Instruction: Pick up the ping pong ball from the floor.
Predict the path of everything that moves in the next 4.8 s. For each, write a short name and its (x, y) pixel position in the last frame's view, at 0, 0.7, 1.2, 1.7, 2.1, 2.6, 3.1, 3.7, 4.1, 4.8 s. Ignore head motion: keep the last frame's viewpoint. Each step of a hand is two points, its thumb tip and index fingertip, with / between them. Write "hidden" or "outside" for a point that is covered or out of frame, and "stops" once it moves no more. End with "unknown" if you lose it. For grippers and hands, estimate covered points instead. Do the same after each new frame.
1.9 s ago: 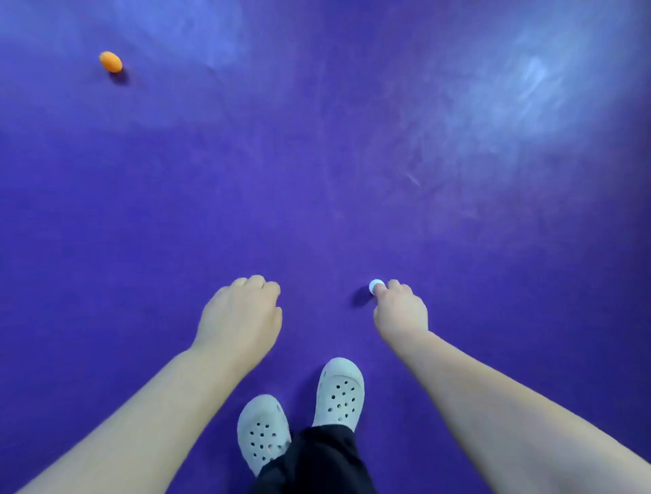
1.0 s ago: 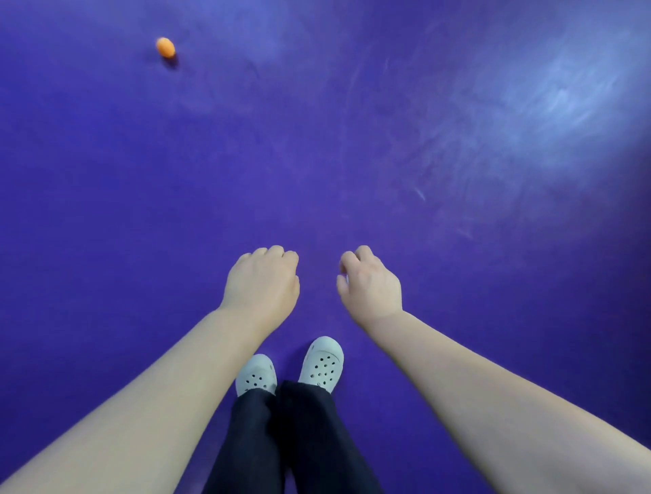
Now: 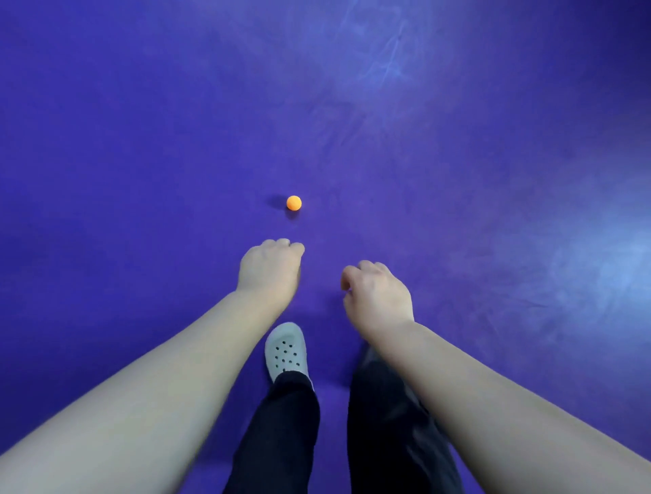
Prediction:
left hand: (286, 259)/(291, 254) (288, 210)/(294, 201) (221, 180)/(222, 181) unknown
right hand: (358, 286)/(349, 282) (336, 211)/(328, 212) (313, 172)/(295, 160) unknown

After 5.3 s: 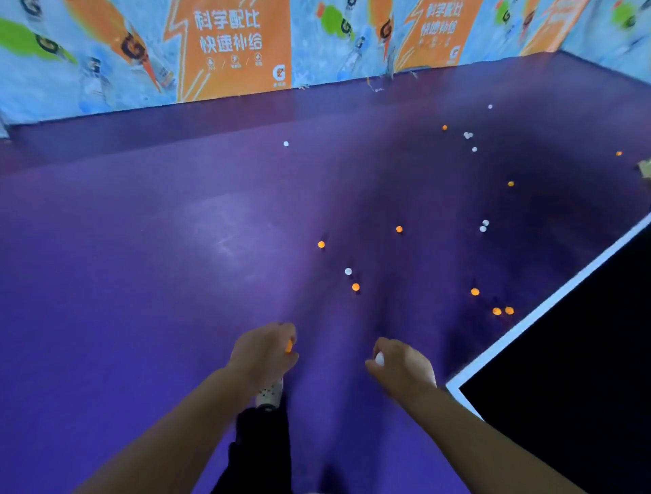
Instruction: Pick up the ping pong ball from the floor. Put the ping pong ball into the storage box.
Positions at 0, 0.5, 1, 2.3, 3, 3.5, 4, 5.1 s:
white storage box with orange latches: (500, 406) (500, 406) (500, 406) (503, 424) (439, 317) (421, 283) (406, 265) (407, 264)
white ping pong ball: (379, 359) (384, 253) (436, 247) hidden (443, 300) (415, 264) (407, 257) hidden
orange ping pong ball: (289, 345) (330, 211) (408, 205) (448, 316) (429, 298) (409, 277) (396, 265) (398, 271)
left hand: (293, 349)/(291, 338) (333, 210)/(333, 208) (412, 205)/(412, 205) (447, 318)/(457, 320) (426, 300)/(435, 298) (402, 261)/(404, 257) (356, 271)/(358, 267) (363, 289)/(365, 287)
right hand: (373, 359)/(378, 359) (378, 252)/(380, 254) (432, 243)/(433, 248) (470, 369)/(474, 379) (422, 314)/(419, 315) (408, 285)/(408, 286) (397, 276)/(397, 274) (396, 276)/(397, 275)

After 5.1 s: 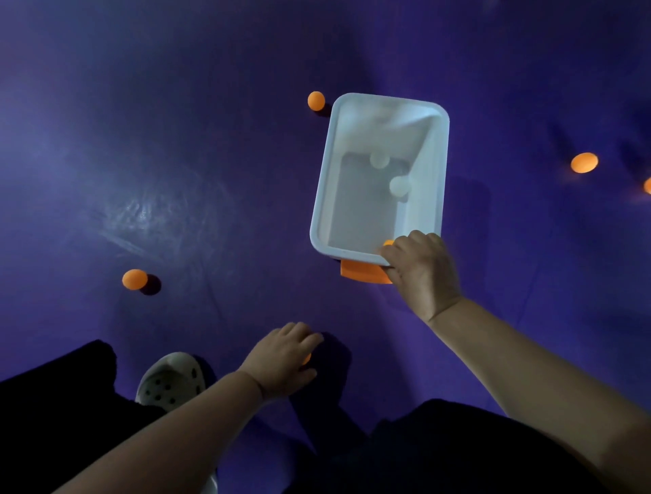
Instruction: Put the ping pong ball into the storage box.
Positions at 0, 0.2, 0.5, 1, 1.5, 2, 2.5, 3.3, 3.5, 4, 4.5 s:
white storage box with orange latches: (380, 181) (378, 184) (381, 184) (320, 189) (275, 192) (366, 174) (521, 49) (447, 52) (450, 56) (453, 57) (456, 47)
orange ping pong ball: (389, 244) (382, 249) (363, 250) (318, 256) hidden hidden hidden hidden hidden hidden hidden
orange ping pong ball: (305, 358) (299, 317) (342, 210) (333, 229) hidden hidden hidden hidden hidden hidden hidden
orange ping pong ball: (134, 279) (134, 279) (134, 279) (134, 279) (133, 254) (337, 187) hidden hidden hidden hidden hidden
orange ping pong ball: (316, 101) (316, 101) (316, 101) (316, 101) (316, 101) (316, 101) (315, 97) (313, 91) (316, 99) (436, 73) (446, 88)
left hand: (315, 371)/(318, 344) (308, 317)/(308, 303) (352, 214)/(335, 188) (189, 234)/(172, 221) (136, 257)/(124, 246) (326, 146)/(319, 127) (417, 20)/(416, 27) (310, 100)/(323, 86) (311, 94)/(316, 87) (431, 77)/(443, 57) (422, 96)/(399, 78)
right hand: (391, 263)/(393, 262) (392, 267)/(391, 265) (384, 263)/(393, 265) (360, 258)/(358, 262) (322, 246)/(328, 254) (397, 244)/(397, 251) (531, 167)/(527, 159) (456, 135)/(451, 127) (457, 144)/(452, 134) (453, 147)/(450, 136) (466, 125)/(472, 113)

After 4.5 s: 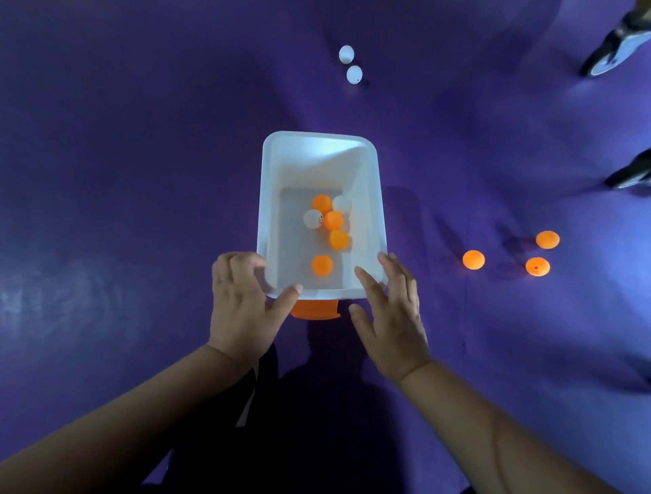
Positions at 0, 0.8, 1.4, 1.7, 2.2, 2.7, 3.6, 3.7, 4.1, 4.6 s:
white storage box with orange latches: (320, 217) (354, 190) (351, 192) (354, 195) (368, 186) (366, 184) (439, 144) stops
orange ping pong ball: (473, 260) (473, 260) (473, 260) (473, 260) (473, 259) (357, 197) hidden hidden hidden hidden
left hand: (295, 282)/(262, 261) (286, 211)/(263, 203) (309, 238)/(311, 235) (310, 244)/(310, 247) (320, 216)/(314, 219) (315, 224)/(297, 212) (383, 155)/(373, 150) (384, 147)/(372, 148) (384, 151)/(372, 144) (379, 150)/(376, 149)
right hand: (355, 300)/(359, 273) (303, 262)/(314, 252) (320, 270)/(304, 249) (411, 270)/(418, 249) (469, 279)/(458, 249) (385, 192)/(402, 158) (521, 277)/(526, 250) (521, 277)/(522, 255) (553, 242)/(559, 244) (543, 231)/(551, 217)

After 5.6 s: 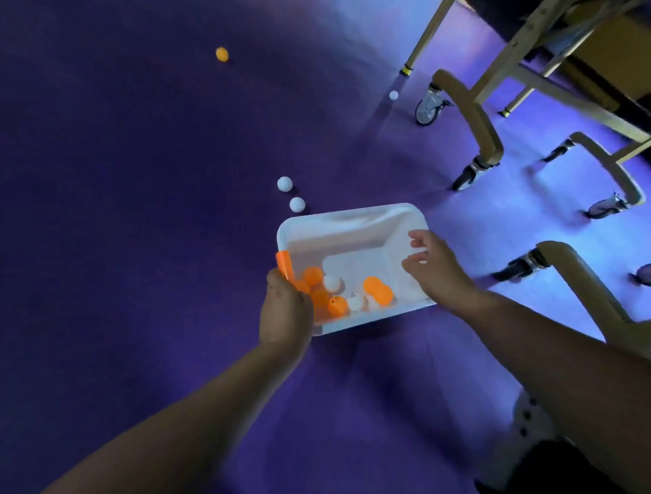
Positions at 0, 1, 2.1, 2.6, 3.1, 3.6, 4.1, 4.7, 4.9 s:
white storage box with orange latches: (356, 267) (163, 150) (206, 128) (218, 34) outside outside outside outside outside
white ping pong ball: (297, 205) (297, 205) (258, 113) hidden hidden hidden hidden hidden hidden
white ping pong ball: (285, 184) (285, 184) (238, 109) hidden hidden hidden hidden hidden hidden
yellow-orange ping pong ball: (222, 54) (222, 54) (222, 54) (222, 54) (222, 54) (222, 54) (212, 52) outside outside
left hand: (289, 290)/(291, 281) (121, 201)/(96, 196) (195, 173)/(184, 171) (169, 47)/(160, 42) outside outside outside outside outside
right hand: (405, 261)/(407, 234) (296, 187)/(287, 184) (243, 102)/(244, 90) outside outside (215, 19)/(217, 20) (209, 39)/(202, 31) outside outside

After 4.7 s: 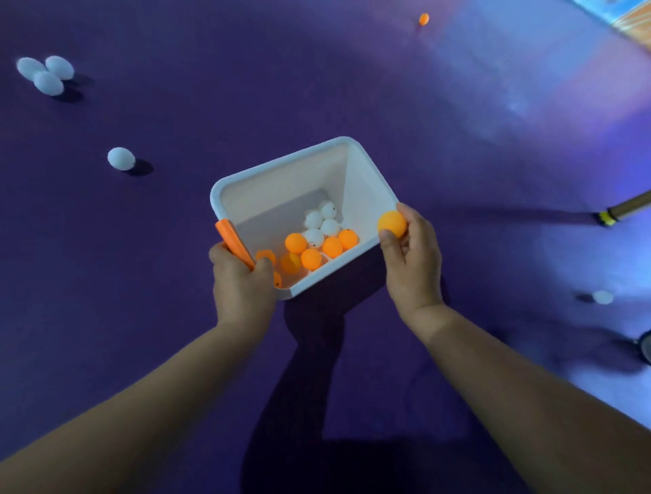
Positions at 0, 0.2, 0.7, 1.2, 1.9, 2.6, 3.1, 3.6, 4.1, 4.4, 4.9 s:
white storage box with orange latches: (303, 215) (344, 221) (400, 225) (481, 215) (554, 221) (547, 217) (509, 181) (394, 124) (273, 82) (226, 86) (214, 78)
yellow-orange ping pong ball: (392, 225) (349, 229) hidden hidden (544, 223) (538, 219) (499, 188) (397, 142) (288, 102) (250, 106) (223, 105)
white ping pong ball: (602, 297) (602, 297) (602, 297) (602, 297) (605, 298) (590, 230) (509, 205) hidden hidden hidden hidden
white ping pong ball: (121, 159) (121, 159) (121, 159) (121, 159) (121, 159) (121, 159) (121, 159) (121, 159) (121, 159) (132, 159) (127, 36)
left hand: (261, 254)/(241, 246) (296, 257)/(281, 246) (351, 246)/(336, 241) (439, 228)/(426, 214) (527, 231)/(517, 218) (518, 227)/(511, 215) (468, 190)/(462, 179) (343, 116)/(334, 107) (215, 60)/(199, 58) (127, 141)/(124, 125) (136, 16)/(118, 1)
right hand: (384, 228)/(397, 203) (420, 213)/(435, 185) (514, 238)/(503, 245) (546, 256)/(544, 261) (607, 296)/(609, 286) (619, 219)/(613, 211) (545, 192)/(552, 176) (438, 142)/(447, 141) (330, 99)/(338, 101) (286, 82)/(295, 85) (272, 73)/(278, 75)

